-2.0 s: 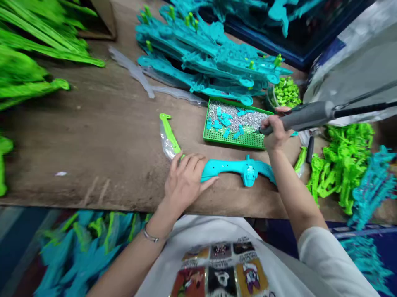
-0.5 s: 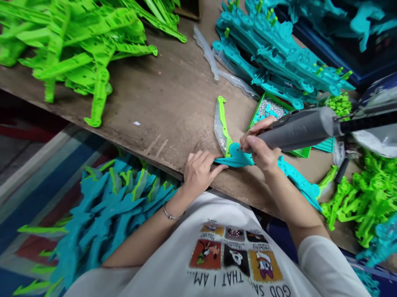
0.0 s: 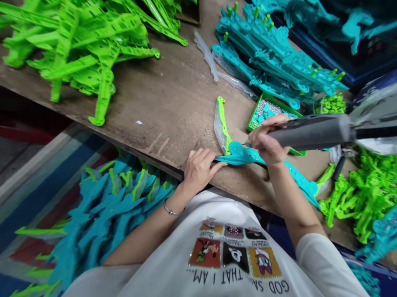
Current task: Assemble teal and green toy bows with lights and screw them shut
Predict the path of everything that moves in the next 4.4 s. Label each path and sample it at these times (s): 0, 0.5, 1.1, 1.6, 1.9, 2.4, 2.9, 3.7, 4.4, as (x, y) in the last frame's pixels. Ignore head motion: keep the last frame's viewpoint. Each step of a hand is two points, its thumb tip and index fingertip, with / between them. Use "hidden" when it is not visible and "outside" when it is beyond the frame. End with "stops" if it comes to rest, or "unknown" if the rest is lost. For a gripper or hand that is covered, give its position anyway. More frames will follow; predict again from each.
grey electric screwdriver: (303, 134) (330, 142) (343, 136) stops
teal and green toy bow: (273, 162) (279, 166) (292, 169) (307, 166) (309, 162) (296, 158) (259, 167) stops
left hand: (225, 163)/(219, 158) (227, 164)/(232, 150) (234, 159)/(238, 142) (241, 148)/(246, 130) (239, 141)/(246, 122) (226, 134)/(236, 114) (198, 154)/(198, 124) (241, 155)/(251, 150) (259, 176)/(267, 158)
right hand: (262, 135)/(265, 125) (302, 143)/(317, 127) (244, 161)/(242, 156) (264, 159)/(262, 150) (336, 187)/(353, 180) (329, 187)/(334, 185) (284, 202)/(289, 198) (277, 182)/(283, 168) (281, 179)/(282, 167)

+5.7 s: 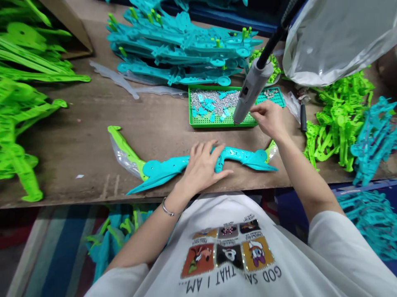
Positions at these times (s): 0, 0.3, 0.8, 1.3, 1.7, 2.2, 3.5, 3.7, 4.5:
teal and green toy bow: (218, 157) (216, 156) (215, 156) (213, 156) (212, 156) (214, 150) (195, 156) (196, 155) (198, 156)
left hand: (230, 170)/(226, 147) (237, 172)/(237, 157) (235, 171)/(239, 156) (233, 166)/(235, 151) (230, 163)/(231, 145) (222, 155)/(222, 135) (258, 166)/(258, 156) (262, 163)/(258, 158) (280, 161)/(274, 161)
right hand: (253, 115)/(248, 113) (247, 150)/(246, 150) (241, 152)/(240, 153) (243, 152)/(241, 153) (242, 153)/(239, 157) (248, 153)/(245, 143) (262, 167)/(269, 156) (262, 164)/(267, 157) (280, 163)/(285, 159)

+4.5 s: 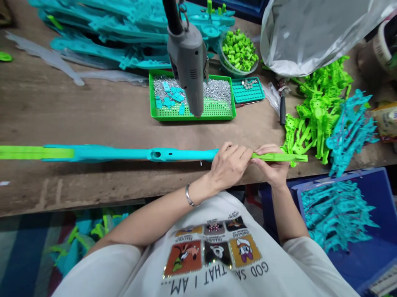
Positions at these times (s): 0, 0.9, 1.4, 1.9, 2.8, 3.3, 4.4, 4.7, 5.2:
teal and green toy bow: (157, 154) (189, 151) (205, 149) (202, 150) (168, 144) (157, 168) (151, 156) (155, 155) (141, 156)
left hand: (253, 157)/(249, 157) (148, 174)/(119, 178) (102, 160)/(86, 144) (99, 153)/(91, 143) (92, 182)/(97, 174) (91, 173)/(118, 166) (62, 167)/(81, 165) (187, 187)/(194, 186) (205, 177)/(214, 180)

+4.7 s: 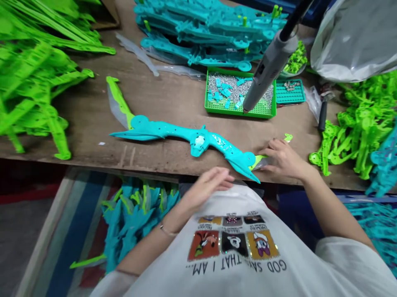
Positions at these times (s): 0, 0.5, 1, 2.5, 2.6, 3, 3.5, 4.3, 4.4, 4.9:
teal and green toy bow: (200, 140) (194, 139) (215, 136) hidden hidden hidden hidden hidden hidden hidden
teal bow half shell with wired lights: hidden hidden hidden hidden hidden hidden (395, 155) (301, 123) (278, 134) (240, 148)
left hand: (229, 171)/(230, 173) (247, 165)/(249, 171) (242, 172)/(243, 169) unknown
right hand: (260, 167)/(257, 156) (260, 171)/(258, 159) (269, 158)/(267, 149) (264, 159)/(260, 157) (322, 138)/(317, 133) outside outside (273, 147)/(290, 138) (253, 161)/(267, 146) (298, 116)/(291, 112)

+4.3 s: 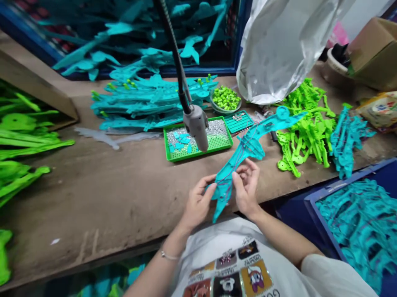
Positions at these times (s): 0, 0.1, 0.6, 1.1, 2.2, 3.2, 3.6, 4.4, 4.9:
teal bow half shell with wired lights: (249, 146) (237, 160) (212, 184) (210, 181) (209, 181) (211, 182) (212, 183) (213, 183) (210, 182)
left hand: (216, 184)/(218, 177) (196, 193)/(200, 187) (189, 201)/(185, 180) (194, 193)/(191, 176) (192, 190)/(192, 174) (194, 196)/(193, 181) (196, 199)/(194, 181) (197, 201)/(198, 187) (193, 199)/(192, 185)
right hand: (235, 174)/(245, 161) (222, 195)/(229, 176) (249, 139)/(242, 137) (245, 129)/(241, 129) (246, 118)/(241, 117) (237, 170)/(232, 170) (237, 173)/(233, 172) (237, 169)/(233, 171) (253, 138)/(248, 134)

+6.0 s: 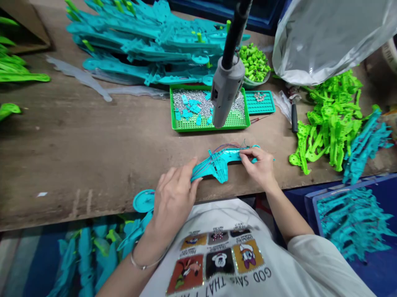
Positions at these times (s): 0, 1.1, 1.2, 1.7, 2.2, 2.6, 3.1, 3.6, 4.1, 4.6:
teal bow half shell with wired lights: (218, 164) (209, 163) (209, 164) (209, 162) (209, 163) (208, 166) (205, 167) (206, 164) (204, 168) (199, 171)
left hand: (199, 178)/(198, 159) (201, 178)/(195, 150) (210, 177)/(204, 147) (228, 177)/(235, 172) (212, 180)/(219, 174) (164, 181)/(162, 164) (201, 172)/(202, 160) (234, 167)/(235, 169) (197, 187)/(187, 175) (143, 185)/(147, 181)
right hand: (243, 154)/(239, 154) (248, 148)/(243, 144) (249, 150)/(247, 147) (261, 164)/(259, 161) (254, 156)/(252, 154) (254, 150)/(252, 147) (243, 158)/(251, 145) (238, 173)/(239, 162) (241, 152)/(245, 143) (233, 159)/(223, 155)

